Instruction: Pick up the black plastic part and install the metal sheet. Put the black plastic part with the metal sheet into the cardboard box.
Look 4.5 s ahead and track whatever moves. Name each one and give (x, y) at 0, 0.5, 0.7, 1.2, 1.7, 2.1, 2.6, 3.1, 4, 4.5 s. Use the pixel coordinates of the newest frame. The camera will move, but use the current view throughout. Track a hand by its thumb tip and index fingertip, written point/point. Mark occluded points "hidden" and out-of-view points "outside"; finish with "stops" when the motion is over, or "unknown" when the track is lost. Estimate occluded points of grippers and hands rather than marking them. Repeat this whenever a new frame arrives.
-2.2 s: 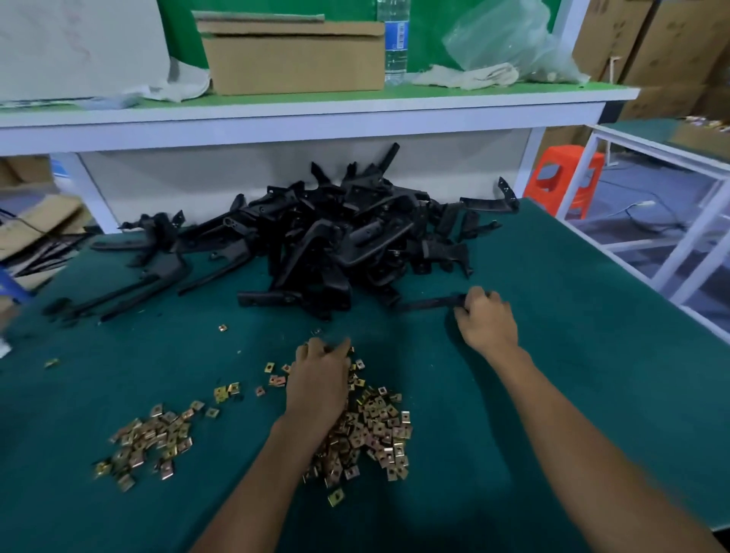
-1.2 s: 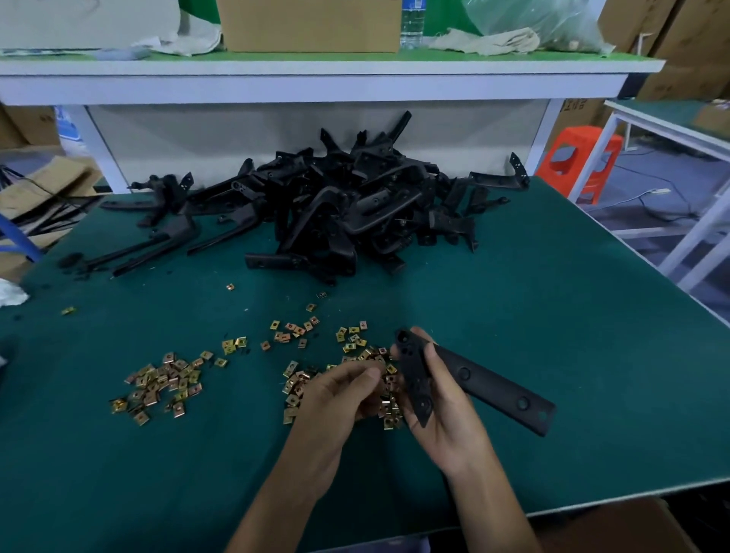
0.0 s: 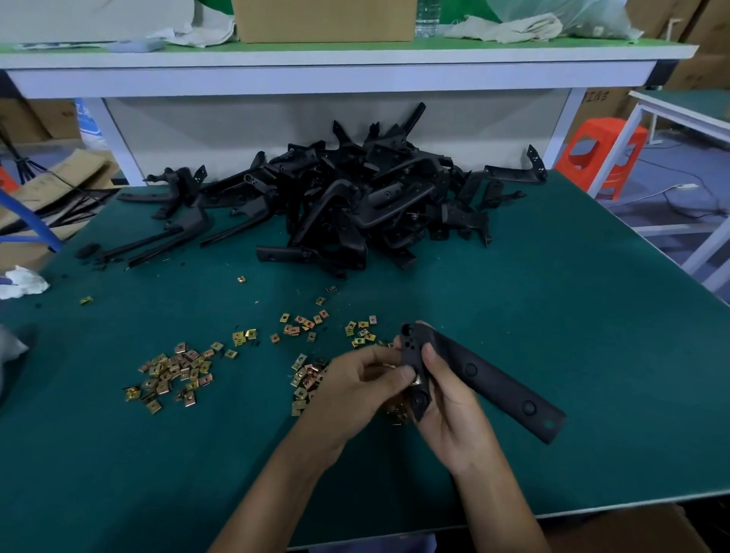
black L-shaped plastic part: (471, 371) (475, 370) (476, 369) (471, 372) (469, 373) (462, 372) (457, 374) (442, 370) hidden hidden
small brass metal clip: (411, 374) (419, 376) (423, 376) (418, 384) (415, 387) (409, 391) (401, 388) (384, 386) hidden hidden
left hand: (409, 371)/(414, 365) (374, 317)/(373, 316) (382, 330)/(397, 325) (382, 349)/(391, 348) (393, 358)/(388, 343) (390, 355)/(383, 340) (384, 351)/(376, 340) (382, 354)/(382, 350) unknown
right hand: (417, 348)/(393, 340) (427, 346)/(414, 327) (429, 345)/(414, 325) (422, 349)/(401, 334) (419, 350)/(402, 329) (410, 354)/(396, 331) (407, 353)/(394, 329) (398, 354)/(398, 329) unknown

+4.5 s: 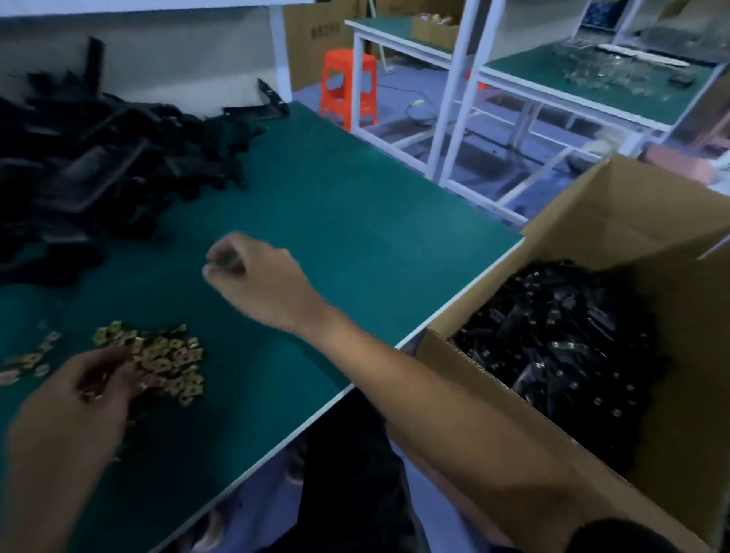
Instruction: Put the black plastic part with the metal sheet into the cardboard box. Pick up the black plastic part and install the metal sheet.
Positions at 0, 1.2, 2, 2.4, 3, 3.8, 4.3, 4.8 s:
black L-shaped plastic part: outside outside outside outside (91, 285) (194, 272) (167, 278) (176, 285)
small brass metal clip: hidden hidden hidden hidden hidden hidden (86, 327) (130, 333)

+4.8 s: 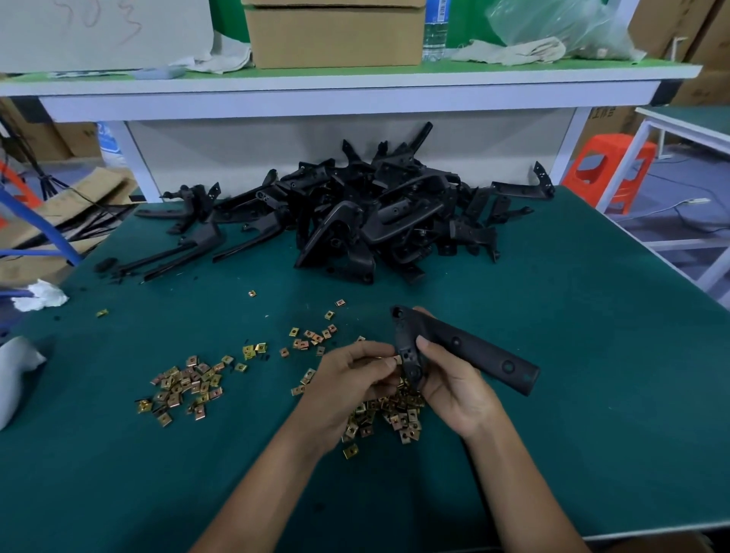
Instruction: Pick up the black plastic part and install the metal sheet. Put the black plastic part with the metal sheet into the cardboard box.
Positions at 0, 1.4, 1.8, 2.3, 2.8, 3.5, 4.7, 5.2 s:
small brass metal clip: (397, 360) (421, 350) (414, 355) (411, 359) (410, 361) (408, 369) hidden hidden
left hand: (390, 363)/(395, 356) (332, 320)/(334, 324) (332, 319)/(332, 321) (353, 324)/(364, 321) (350, 319)/(359, 319) (383, 339)/(373, 318) unknown
right hand: (415, 341)/(409, 313) (429, 336)/(425, 306) (422, 339)/(419, 306) (419, 338)/(412, 308) (416, 340)/(412, 310) (410, 344)/(404, 315) unknown

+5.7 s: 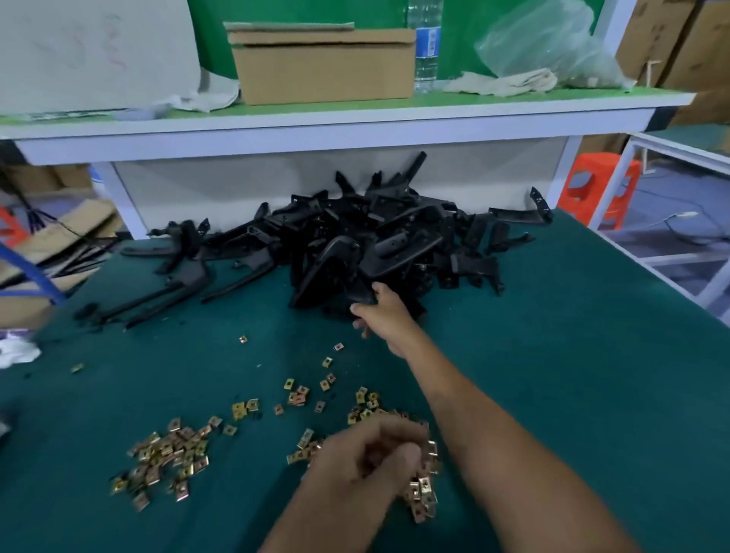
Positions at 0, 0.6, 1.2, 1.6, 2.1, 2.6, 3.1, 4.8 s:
black L-shaped plastic part: (384, 300) (425, 297) (464, 350) (463, 417) (475, 424) (461, 421) (475, 388) (464, 395)
black L-shaped plastic part: (331, 258) (411, 256) (531, 343) stops
small brass metal clip: hidden hidden hidden hidden (407, 441) (407, 442) (425, 394) (408, 419)

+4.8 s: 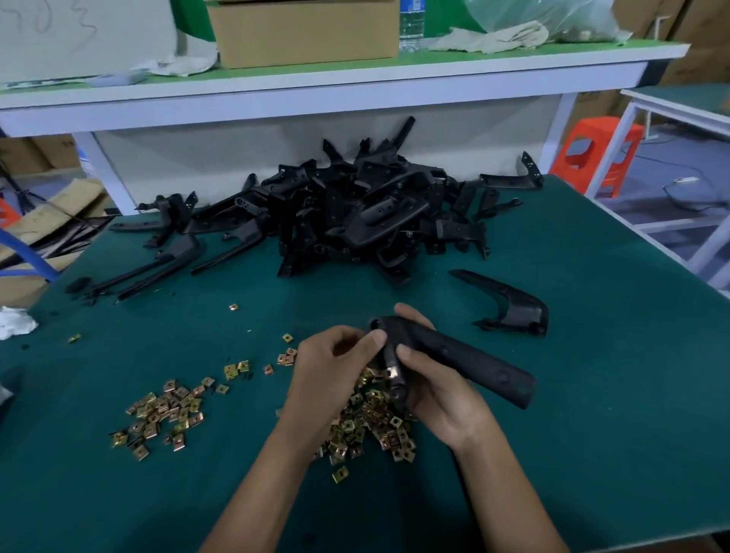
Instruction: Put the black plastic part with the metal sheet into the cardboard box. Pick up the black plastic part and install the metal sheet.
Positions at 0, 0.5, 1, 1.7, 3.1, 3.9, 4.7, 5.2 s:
black L-shaped plastic part: (445, 349) outside hidden hidden hidden hidden hidden hidden
black L-shaped plastic part: (511, 301) (511, 301) (511, 301) (508, 289) (460, 310) (463, 319) stops
small brass metal clip: (392, 373) outside hidden hidden hidden hidden hidden hidden
small brass metal clip: (380, 337) (710, 490) hidden hidden hidden hidden hidden hidden
right hand: (393, 345)/(391, 308) outside/(728, 476) (670, 401)/(675, 386) (483, 289)/(459, 294) (445, 299)/(412, 301) (430, 306)/(419, 299) (431, 308)/(424, 299) (422, 317)/(422, 287)

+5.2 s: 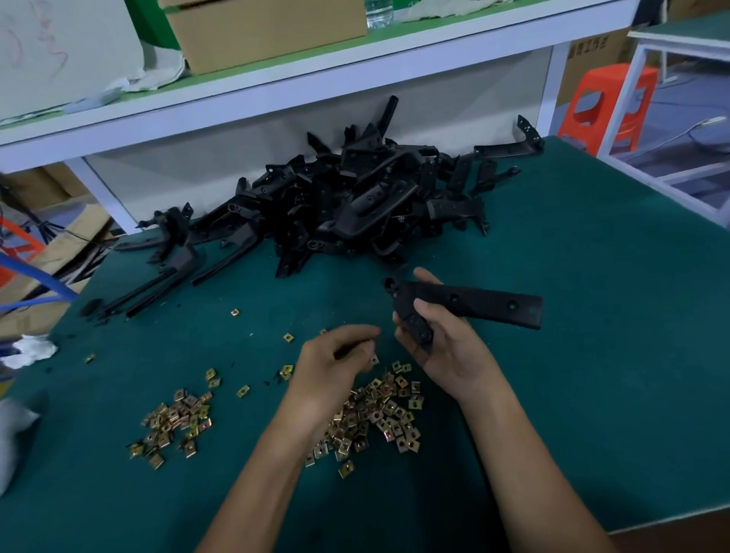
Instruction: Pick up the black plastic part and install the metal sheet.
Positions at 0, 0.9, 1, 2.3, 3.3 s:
small brass metal clip: hidden (388, 335) (387, 341) (401, 345) hidden
left hand: (370, 342)/(383, 331) (383, 342)/(392, 336) (378, 336)/(390, 342) (401, 351)/(403, 335) (395, 325)/(403, 338)

